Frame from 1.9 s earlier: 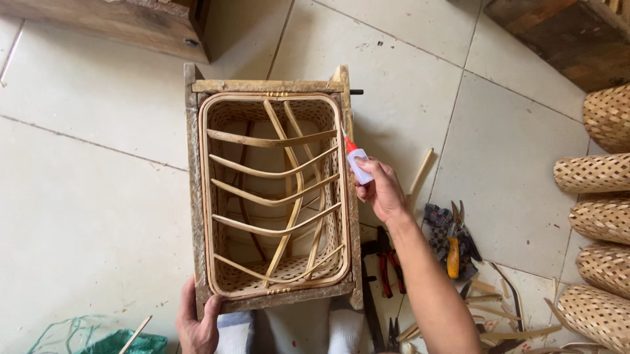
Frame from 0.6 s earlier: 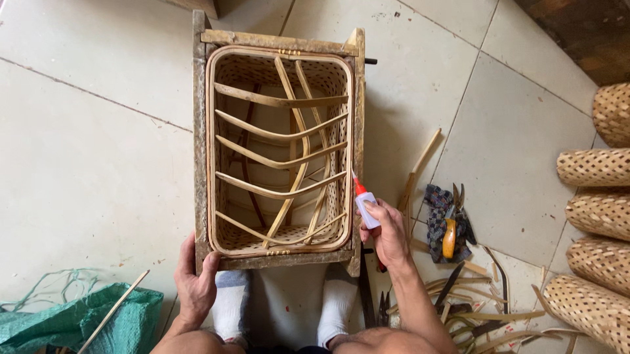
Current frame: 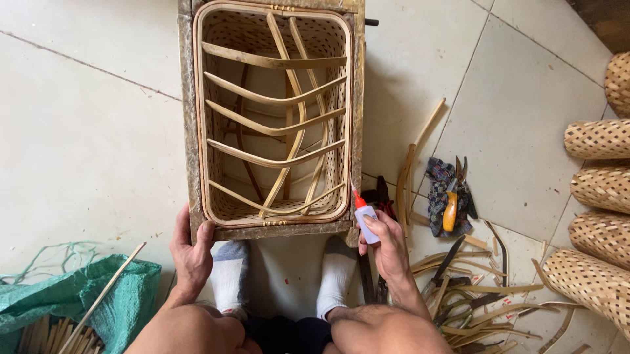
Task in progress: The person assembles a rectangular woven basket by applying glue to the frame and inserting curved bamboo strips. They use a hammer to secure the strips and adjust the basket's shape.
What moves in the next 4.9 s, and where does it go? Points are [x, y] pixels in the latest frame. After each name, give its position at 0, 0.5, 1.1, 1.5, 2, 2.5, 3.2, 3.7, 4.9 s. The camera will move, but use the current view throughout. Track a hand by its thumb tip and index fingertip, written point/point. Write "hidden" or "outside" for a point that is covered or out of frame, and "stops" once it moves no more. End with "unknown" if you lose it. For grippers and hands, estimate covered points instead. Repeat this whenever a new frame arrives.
basket in weathered wooden mold with five cross strips: [273, 113] [275, 116] [280, 116] [283, 118] [281, 120] [282, 119] [285, 123] [285, 123] [275, 114]
small glue bottle with red nozzle: [366, 220] [366, 235] [384, 237] [381, 233] [372, 246] [355, 244] [338, 245] [312, 247] [272, 245]
left hand: [208, 222]/[197, 200] [212, 224]/[199, 202] [238, 243]/[197, 201] [238, 243]/[197, 202] [241, 252]/[198, 203] [240, 242]/[198, 204] [243, 242]/[198, 201] [233, 238]/[201, 199] [236, 248]/[199, 201]
right hand: [371, 220]/[362, 222] [372, 233]/[362, 236] [383, 252]/[391, 223] [390, 247]/[388, 220] [369, 264]/[374, 235] [359, 256]/[362, 234] [343, 256]/[346, 238] [317, 258]/[318, 239] [275, 256]/[279, 239]

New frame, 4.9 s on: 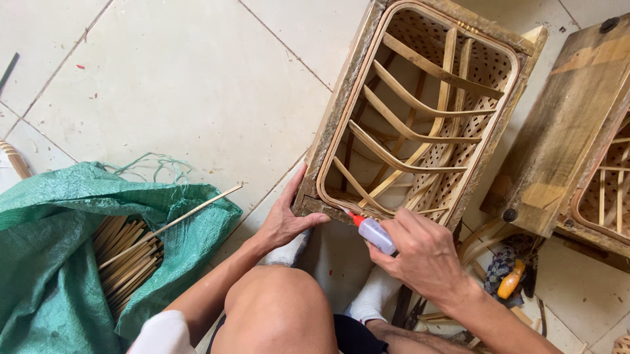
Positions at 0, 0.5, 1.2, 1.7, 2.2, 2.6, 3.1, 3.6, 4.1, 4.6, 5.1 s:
small glue bottle with red nozzle: [374, 233] [374, 167] [348, 143] [372, 95] [409, 35] [403, 29] outside outside [482, 14] [498, 19] [523, 35]
left hand: [327, 220]/[304, 164] [321, 200]/[306, 165] [322, 197]/[306, 163] [323, 194]/[307, 159] [326, 196]/[310, 159] [328, 195]/[312, 156] [326, 190]/[310, 151] stops
right hand: [373, 244]/[384, 230] [392, 163]/[378, 141] [363, 136]/[350, 120] [388, 84]/[373, 74] [420, 26]/[408, 16] [414, 20]/[406, 8] outside outside [475, 30]/[494, 8] [493, 34]/[514, 9] [519, 50]/[540, 28]

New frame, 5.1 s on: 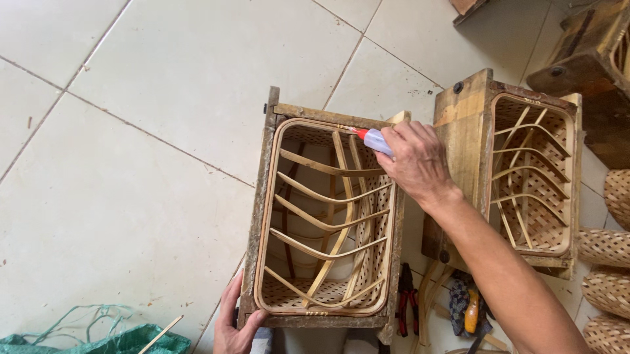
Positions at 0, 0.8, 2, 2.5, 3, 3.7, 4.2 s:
basket in weathered wooden mold with five cross strips: [327, 216] [327, 217] [312, 213] [312, 212] [310, 215] [313, 215] [314, 217]
small glue bottle with red nozzle: [376, 141] [412, 150] [401, 175] [389, 230] [387, 222] [390, 227] [377, 312]
left hand: [265, 309]/[241, 273] [257, 310]/[234, 275] [226, 295]/[220, 266] [225, 293]/[220, 265] [223, 295]/[220, 266] [222, 295]/[219, 266] [221, 292]/[215, 262]
right hand: [379, 150]/[385, 135] [412, 157]/[419, 147] [392, 184]/[407, 186] [392, 232]/[379, 229] [393, 220]/[380, 216] [392, 226]/[379, 223] [376, 310]/[363, 306]

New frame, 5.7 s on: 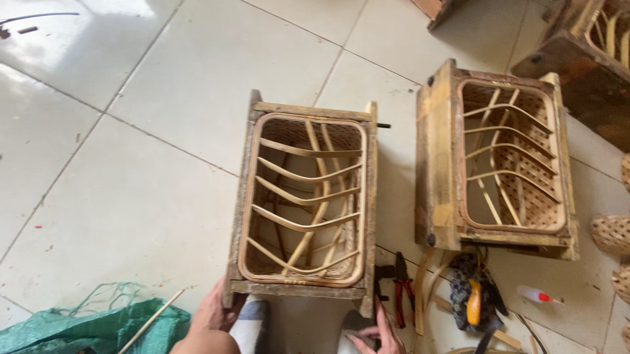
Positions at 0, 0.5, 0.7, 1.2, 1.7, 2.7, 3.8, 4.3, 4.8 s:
basket in weathered wooden mold with five cross strips: [305, 199] [268, 191] [190, 169] [151, 45] [142, 110] stops
basket in yellowish wooden mold with four cross strips: [500, 159] [500, 159] [500, 159] [500, 159] [490, 151] [395, 152] [361, 178] [324, 197] [316, 209]
dark ball-peen hammer: [378, 300] [378, 300] [378, 300] [378, 300] [378, 300] [378, 300] [414, 346] [393, 302] [313, 318]
left hand: [243, 294]/[234, 268] [224, 294]/[214, 271] [193, 273]/[187, 257] [143, 105]/[121, 101] [276, 206]/[259, 176] [349, 246]/[347, 216] [310, 263]/[328, 245] [264, 279]/[251, 248] [231, 277]/[249, 259]
right hand: [357, 332]/[383, 299] [340, 290]/[353, 265] [296, 237]/[303, 212] [292, 183]/[302, 154] [431, 197]/[452, 194] [337, 298]/[345, 282] outside [387, 300]/[379, 290] [318, 327]/[304, 296]

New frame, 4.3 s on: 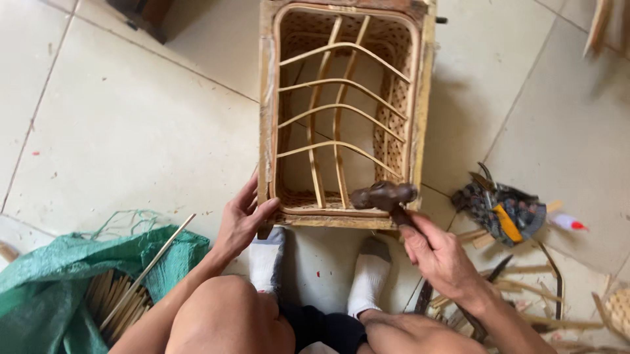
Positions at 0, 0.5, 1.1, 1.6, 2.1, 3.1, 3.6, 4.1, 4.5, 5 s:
basket in yellowish wooden mold with four cross strips: [343, 110] [335, 125] [335, 129] [340, 127] [348, 135] [352, 127] [348, 135] [346, 127] [347, 127] [336, 109]
dark ball-peen hammer: [413, 234] [330, 241] [300, 148] [317, 32] [411, 33] [427, 267] [375, 247] [298, 188] [303, 142] [438, 246]
left hand: [276, 201]/[264, 169] [242, 197]/[264, 180] [262, 201]/[266, 180] [281, 154]/[274, 135] [282, 138]/[277, 121] [288, 242]/[320, 222] [279, 235]/[273, 205] [250, 232]/[255, 212] [295, 240]/[284, 208] [285, 220]/[284, 192]
right hand: [407, 232]/[400, 221] [330, 251]/[317, 221] [301, 153]/[292, 127] [321, 40]/[319, 36] [412, 37]/[408, 33] [425, 277]/[428, 246] [375, 260]/[370, 225] [304, 204]/[296, 175] [306, 154]/[299, 126] [425, 216]/[407, 226]

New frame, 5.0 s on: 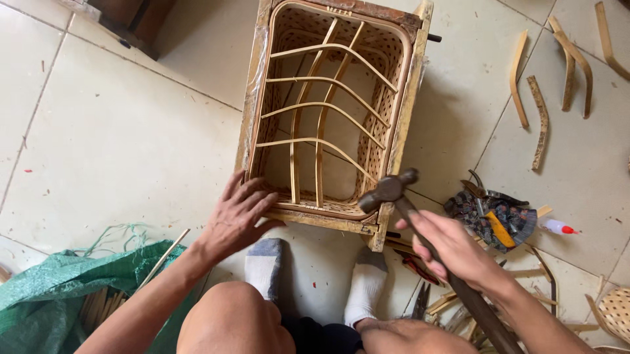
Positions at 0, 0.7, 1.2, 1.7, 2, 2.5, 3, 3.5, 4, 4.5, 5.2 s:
basket in yellowish wooden mold with four cross strips: [330, 110] [334, 112] [326, 117] [340, 117] [329, 123] [322, 129] [339, 134] [321, 153] [310, 147] [312, 149] [315, 142]
small glue bottle with red nozzle: [558, 227] [558, 227] [558, 227] [558, 227] [558, 227] [558, 227] [583, 238] [412, 92] [339, 43] [327, 40] [353, 44]
dark ball-peen hammer: [430, 246] [395, 217] [354, 210] [367, 214] [442, 191] [426, 209] stops
left hand: [278, 221]/[277, 193] [284, 222]/[276, 197] [234, 207]/[219, 181] [249, 193]/[248, 178] [256, 179]/[252, 169] [262, 168]/[241, 157] [260, 176]/[249, 163] [243, 126]/[231, 105] [274, 72]/[250, 45] stops
right hand: [418, 217]/[399, 226] [372, 195]/[358, 205] [337, 204]/[333, 214] [370, 224]/[364, 204] [447, 197]/[455, 184] [501, 227]/[504, 220] [580, 214]/[590, 231] [403, 112]/[419, 83] [343, 61]/[344, 33] [333, 53]/[332, 26] [358, 58]/[359, 34]

